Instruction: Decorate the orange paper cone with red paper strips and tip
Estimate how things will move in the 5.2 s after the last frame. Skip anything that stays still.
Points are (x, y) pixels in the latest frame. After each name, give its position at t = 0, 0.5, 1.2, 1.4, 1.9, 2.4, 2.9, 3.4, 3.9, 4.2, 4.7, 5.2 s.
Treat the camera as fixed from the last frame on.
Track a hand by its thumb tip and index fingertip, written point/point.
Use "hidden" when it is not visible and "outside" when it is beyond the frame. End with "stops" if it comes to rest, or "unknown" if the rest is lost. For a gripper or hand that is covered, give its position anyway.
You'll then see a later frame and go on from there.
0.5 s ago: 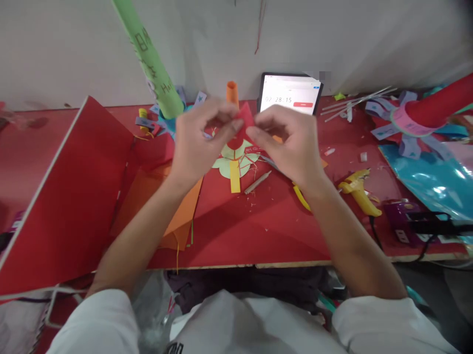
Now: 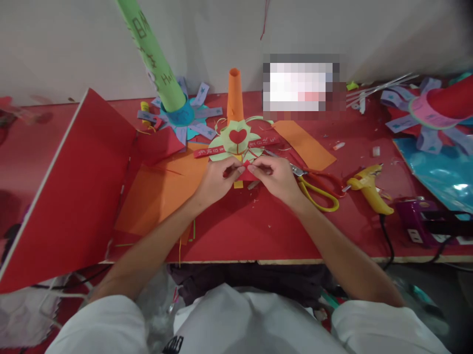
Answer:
red paper triangle: (248, 173) (243, 178) (243, 181) (245, 177) (251, 171) (244, 181) (219, 157) (248, 192) stops
white pen: (253, 184) (253, 184) (253, 184) (253, 184) (253, 184) (253, 184) (253, 184) (258, 178) (262, 172) (289, 169) (262, 174) (266, 171)
left hand: (244, 168)/(239, 175) (241, 168)/(242, 171) (243, 170)/(241, 175) (243, 166)/(243, 172) (244, 169)/(238, 177) (245, 169)/(239, 177) (217, 143)/(211, 157) (240, 182)/(240, 187) (237, 182)/(238, 184) (236, 188)/(238, 183) stops
right hand: (246, 165)/(252, 175) (245, 173)/(248, 180) (245, 175)/(243, 180) (248, 171)/(251, 178) (252, 162)/(258, 173) (240, 171)/(251, 183) (251, 170)/(258, 173) (260, 176)/(258, 166) (272, 169)/(262, 165) (266, 166)/(264, 168) (248, 180)/(249, 181) (251, 177)/(254, 180)

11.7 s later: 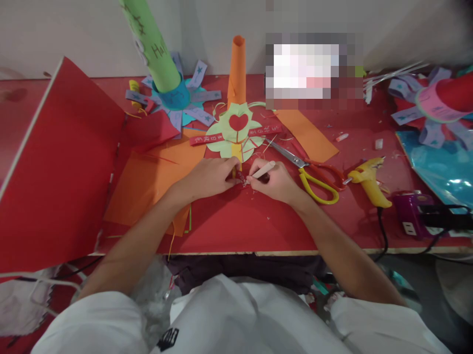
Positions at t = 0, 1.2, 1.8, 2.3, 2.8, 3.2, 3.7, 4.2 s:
red paper triangle: (244, 181) (245, 181) (246, 181) (245, 180) (242, 180) (249, 162) (249, 158) (253, 160)
white pen: (263, 170) (265, 168) (266, 154) (259, 156) stops
left hand: (233, 179)/(236, 173) (232, 178)/(236, 173) (241, 186)/(239, 173) (236, 184)/(239, 174) (239, 181)/(241, 170) (245, 165)/(236, 167) (247, 160)/(239, 165) (246, 165)/(238, 163)
right hand: (249, 180)/(254, 181) (250, 177)/(257, 178) (277, 158)/(255, 148) (250, 172)/(247, 170) (249, 177)/(249, 176) (258, 159)/(259, 163) (259, 157)/(263, 158) (268, 156)/(268, 156)

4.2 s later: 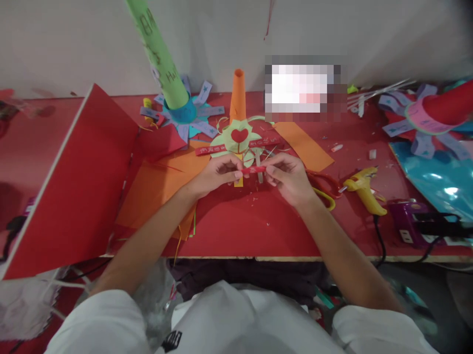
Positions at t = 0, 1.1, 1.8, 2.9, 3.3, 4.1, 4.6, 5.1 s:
red paper triangle: (253, 170) (243, 61) (236, 81) (239, 81) (239, 82) (241, 74) (243, 81) (243, 83)
left hand: (246, 175)/(239, 173) (229, 60)/(224, 65) (231, 79)/(228, 91) (233, 83)/(226, 100) (239, 85)/(230, 92) (236, 75)/(241, 45) (237, 81)/(250, 41) (238, 77)/(252, 46)
right hand: (265, 168)/(266, 167) (253, 53)/(261, 68) (243, 81)/(248, 84) (245, 80)/(250, 88) (244, 80)/(249, 89) (250, 76)/(248, 91) (263, 71)/(255, 75) (349, 172)/(342, 163)

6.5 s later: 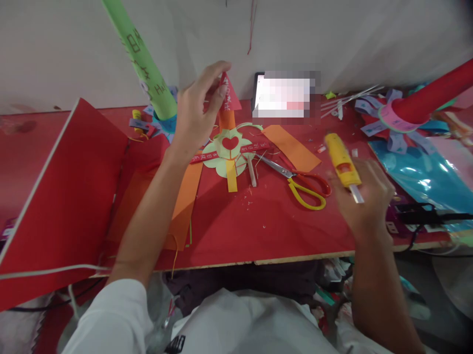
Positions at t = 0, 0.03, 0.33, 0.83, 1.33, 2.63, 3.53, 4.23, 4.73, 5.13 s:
yellow hot glue gun: (342, 163) (334, 162) (270, 158) (241, 143) (245, 140) (247, 139) (352, 176) (349, 184) stops
left hand: (229, 89)/(233, 67) (229, 89)/(233, 67) (229, 86)/(233, 69) (225, 87)/(242, 60) (224, 89)/(244, 65) (220, 88)/(244, 66) (224, 88)/(235, 63) (222, 90)/(245, 62) (214, 81)/(228, 52) (225, 103)/(220, 97)
right hand: (330, 177)/(333, 166) (325, 177)/(325, 166) (282, 168)/(272, 156) (258, 147)/(252, 146) (263, 141)/(258, 142) (264, 143)/(257, 142) (342, 189)/(348, 174) (300, 123)/(292, 113) (238, 99)/(236, 96) (231, 104)/(237, 97)

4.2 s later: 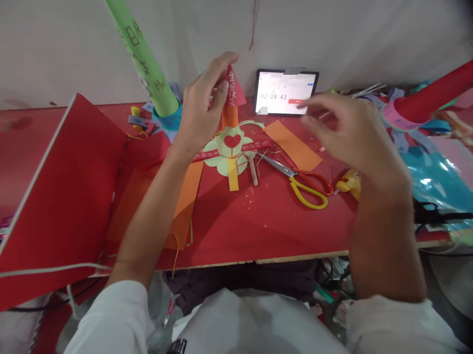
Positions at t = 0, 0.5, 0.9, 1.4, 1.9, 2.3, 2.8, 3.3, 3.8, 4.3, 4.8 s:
red paper triangle: (234, 91) (228, 88) (229, 85) (229, 82) (230, 85) (235, 89) (235, 90) stops
left hand: (225, 85)/(249, 56) (217, 75)/(232, 45) (227, 100)/(222, 94) (225, 87)/(223, 91) (226, 90)/(224, 109) (226, 95)/(227, 114) (230, 100)/(223, 111) (228, 101)/(221, 112) (225, 100)/(218, 114) (224, 98)/(218, 113) (222, 96)/(216, 114)
right hand: (304, 120)/(295, 110) (241, 95)/(239, 93) (234, 100)/(240, 94) (235, 96)/(243, 95) (238, 93)/(243, 98) (245, 97)/(245, 103) (239, 94)/(247, 105) (239, 94)/(247, 104) (237, 96)/(248, 103) stops

